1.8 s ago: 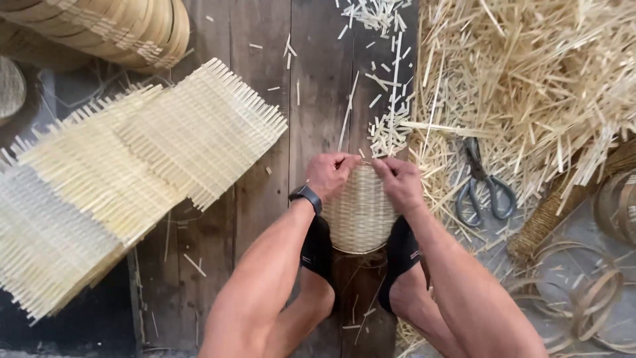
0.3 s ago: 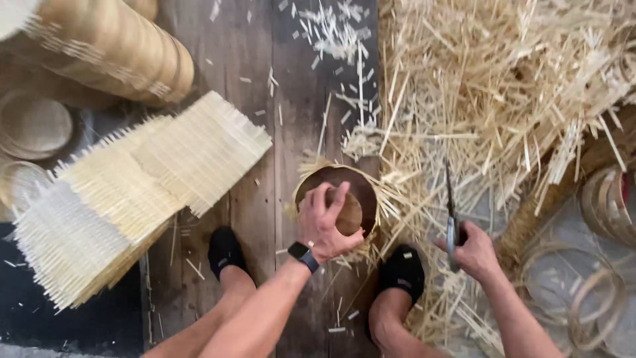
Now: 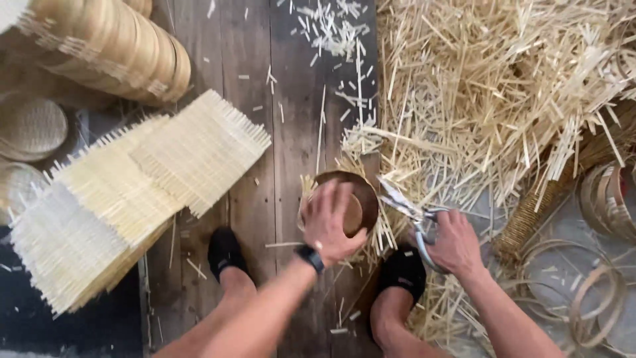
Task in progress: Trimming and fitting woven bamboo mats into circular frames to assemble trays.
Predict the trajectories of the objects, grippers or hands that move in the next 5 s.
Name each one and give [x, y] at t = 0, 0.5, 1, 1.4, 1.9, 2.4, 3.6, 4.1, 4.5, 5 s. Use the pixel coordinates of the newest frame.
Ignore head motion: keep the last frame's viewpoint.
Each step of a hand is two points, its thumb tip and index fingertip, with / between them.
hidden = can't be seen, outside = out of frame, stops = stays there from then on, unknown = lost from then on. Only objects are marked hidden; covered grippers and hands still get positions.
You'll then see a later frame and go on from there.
large metal scissors: [415, 215] [411, 198] [406, 199] [409, 199] [403, 201] [409, 209] [420, 212] [412, 205] [406, 201] [403, 196]
round wooden mold with knob: [342, 207] [347, 207] [352, 212] [352, 208] [354, 211] [352, 213] [356, 219] [353, 220] [343, 213] [340, 210]
round woven bamboo tray: [340, 207] [346, 207] [350, 210] [349, 207] [352, 210] [351, 211] [354, 218] [350, 220] [340, 212] [338, 209]
left hand: [362, 242]/[364, 190] [364, 227]/[351, 184] [351, 243]/[368, 200] [366, 228]/[335, 187] [361, 236]/[346, 186] [364, 236]/[350, 188] [359, 247]/[367, 198] [361, 252]/[365, 201] [353, 233]/[335, 180] [367, 232]/[334, 181]
right hand: [409, 231]/[436, 217] [413, 212]/[438, 202] [409, 212]/[431, 193] [413, 212]/[438, 197] [408, 212]/[434, 196] [416, 227]/[438, 212] [431, 216]/[444, 214] [433, 221]/[446, 216] [425, 210]/[425, 208] [424, 214]/[433, 200]

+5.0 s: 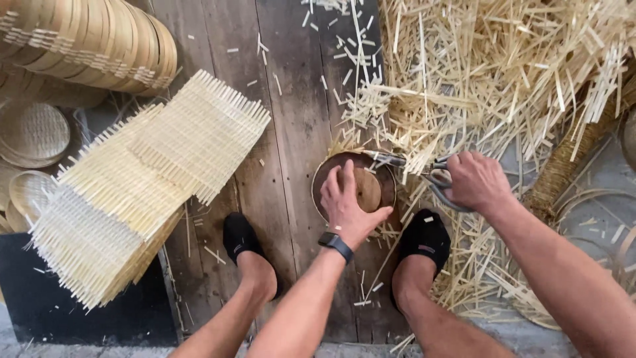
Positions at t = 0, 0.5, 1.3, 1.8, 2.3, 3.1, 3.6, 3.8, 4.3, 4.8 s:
large metal scissors: [425, 169] [417, 169] [431, 162] [462, 137] [506, 156] stops
round wooden mold with knob: [357, 190] [358, 187] [360, 196] [363, 200] [373, 205] [377, 205] [372, 186] [372, 178] [376, 198] [427, 199]
round woven bamboo tray: [355, 189] [356, 186] [357, 195] [361, 200] [374, 201] [374, 205] [372, 189] [371, 180] [365, 191] [353, 218]
left hand: [387, 210]/[348, 159] [386, 206]/[356, 160] [368, 229]/[382, 185] [359, 241]/[389, 202] [372, 160]/[367, 163] [342, 195]/[343, 187] [355, 213]/[360, 207] [356, 207]/[359, 203] [348, 203]/[343, 180] [323, 220]/[322, 226]
right hand: [450, 186]/[459, 171] [439, 174]/[453, 167] [439, 180]/[463, 183] [459, 168]/[477, 168] [402, 187]/[410, 186] [411, 210]/[411, 210] [399, 205]/[397, 213] [401, 200]/[398, 208] [363, 215]/[394, 177] [450, 211]/[443, 177]

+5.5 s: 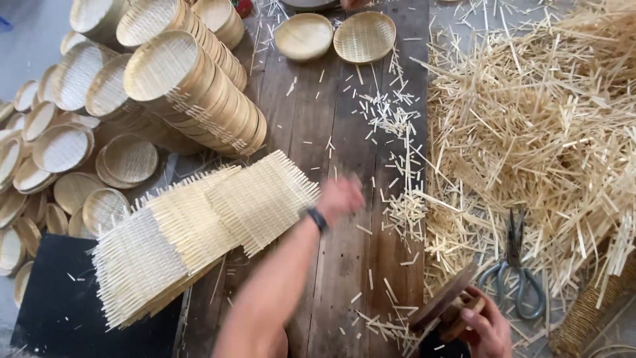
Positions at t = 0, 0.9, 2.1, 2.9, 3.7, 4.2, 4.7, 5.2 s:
round wooden mold with knob: [446, 301] [377, 264] hidden hidden hidden hidden hidden hidden
square woven bamboo mat: [262, 200] [266, 195] [374, 267] [378, 260] stops
thin bamboo hoop: hidden hidden hidden hidden [575, 318] [430, 323] [415, 341] [381, 257]
left hand: [339, 176]/[357, 177] [280, 220]/[278, 214] [335, 257]/[327, 247] [366, 303]/[385, 266] [435, 257]/[426, 227] [366, 255]/[387, 260] [360, 227]/[366, 282] [322, 222]/[332, 233]
right hand: [472, 312]/[470, 289] [409, 285]/[422, 282] [409, 275]/[415, 271] [419, 276]/[429, 274] outside [433, 256]/[433, 249] [390, 279]/[397, 287] [455, 240]/[431, 250]

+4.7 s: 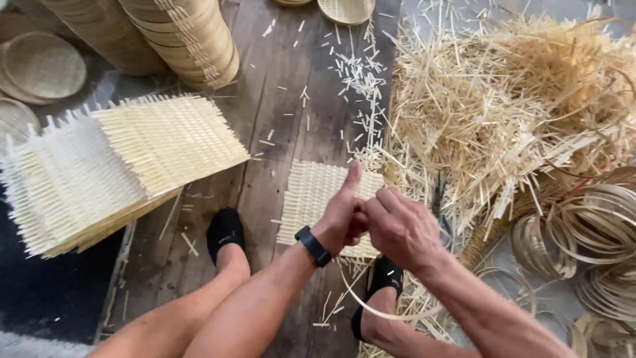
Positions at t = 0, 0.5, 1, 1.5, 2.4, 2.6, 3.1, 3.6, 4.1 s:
square woven bamboo mat: [326, 206] [326, 206] [326, 206] [326, 206] [326, 206] [326, 206] [326, 206] [341, 216] [337, 211]
thin bamboo hoop: [394, 261] [358, 197] [345, 207] [333, 217] [337, 216] [336, 211] [331, 226] [338, 221] [336, 213]
left hand: [350, 166]/[351, 215] [305, 163]/[314, 175] [307, 174]/[311, 189] [298, 208]/[293, 202] [299, 210]/[295, 205] [300, 210]/[298, 205] [298, 214]/[296, 211] [334, 181]/[334, 180] [331, 176]/[333, 177]
right hand: [372, 213]/[377, 220] [421, 183]/[398, 193] [386, 199]/[379, 204] [367, 214]/[372, 206] [372, 214]/[379, 209] [370, 213]/[375, 208] [365, 221]/[370, 217] [328, 253]/[328, 269] [348, 176]/[346, 173]

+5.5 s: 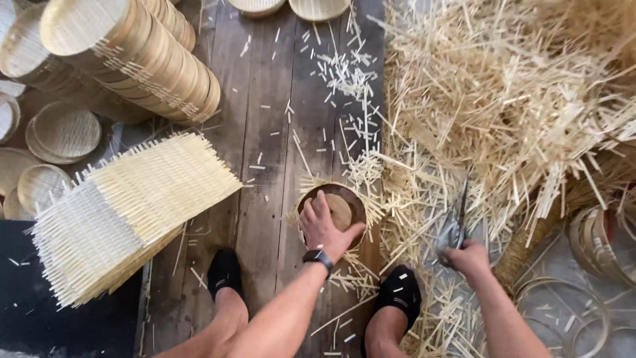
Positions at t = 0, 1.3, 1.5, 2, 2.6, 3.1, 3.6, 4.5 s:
large metal scissors: [457, 227] [394, 228] [408, 231] [398, 226] [397, 229] [401, 239] [405, 232] [402, 226]
round wooden mold with knob: [333, 213] [343, 229] [342, 228] [344, 232] [347, 233] [346, 231] [347, 231] [342, 228]
square woven bamboo mat: [334, 214] [339, 227] [338, 226] [341, 230] [344, 229] [343, 227] [344, 228] [339, 224]
thin bamboo hoop: [332, 215] [341, 230] [341, 229] [342, 233] [345, 233] [345, 231] [345, 231] [340, 228]
left hand: [363, 228]/[319, 191] [364, 244]/[334, 200] [361, 251]/[342, 203] [348, 259]/[358, 211] [366, 253]/[338, 209] [370, 246]/[336, 209] [363, 255]/[346, 209] [356, 257]/[354, 213]
right hand: [447, 253]/[455, 249] [399, 241]/[420, 232] [416, 242]/[429, 236] [402, 236]/[422, 226] [400, 240]/[422, 232] [403, 252]/[425, 250] [420, 243]/[432, 241] [409, 235]/[426, 231]

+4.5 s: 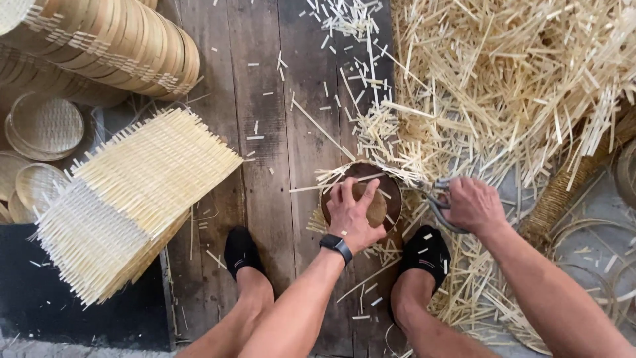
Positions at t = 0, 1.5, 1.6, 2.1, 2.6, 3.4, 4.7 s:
large metal scissors: [429, 191] [417, 191] [415, 187] [411, 189] [417, 188] [473, 170] [473, 170]
round wooden mold with knob: [363, 201] [363, 211] [360, 209] [358, 203] [354, 206] [370, 213] [359, 204]
square woven bamboo mat: [361, 201] [362, 209] [359, 208] [357, 203] [353, 206] [370, 212] [359, 206]
thin bamboo hoop: [361, 201] [362, 209] [359, 208] [357, 203] [353, 206] [370, 212] [359, 206]
left hand: [380, 231]/[376, 183] [360, 238]/[380, 196] [357, 242]/[381, 199] [371, 224]/[359, 176] [354, 233]/[370, 189] [372, 173]/[365, 172] [340, 228]/[343, 228]
right hand: [438, 201]/[457, 195] [428, 198]/[447, 189] [429, 194]/[447, 188] [429, 198]/[443, 188] [434, 198]/[449, 198] [402, 203]/[406, 202] [395, 224]/[394, 223]

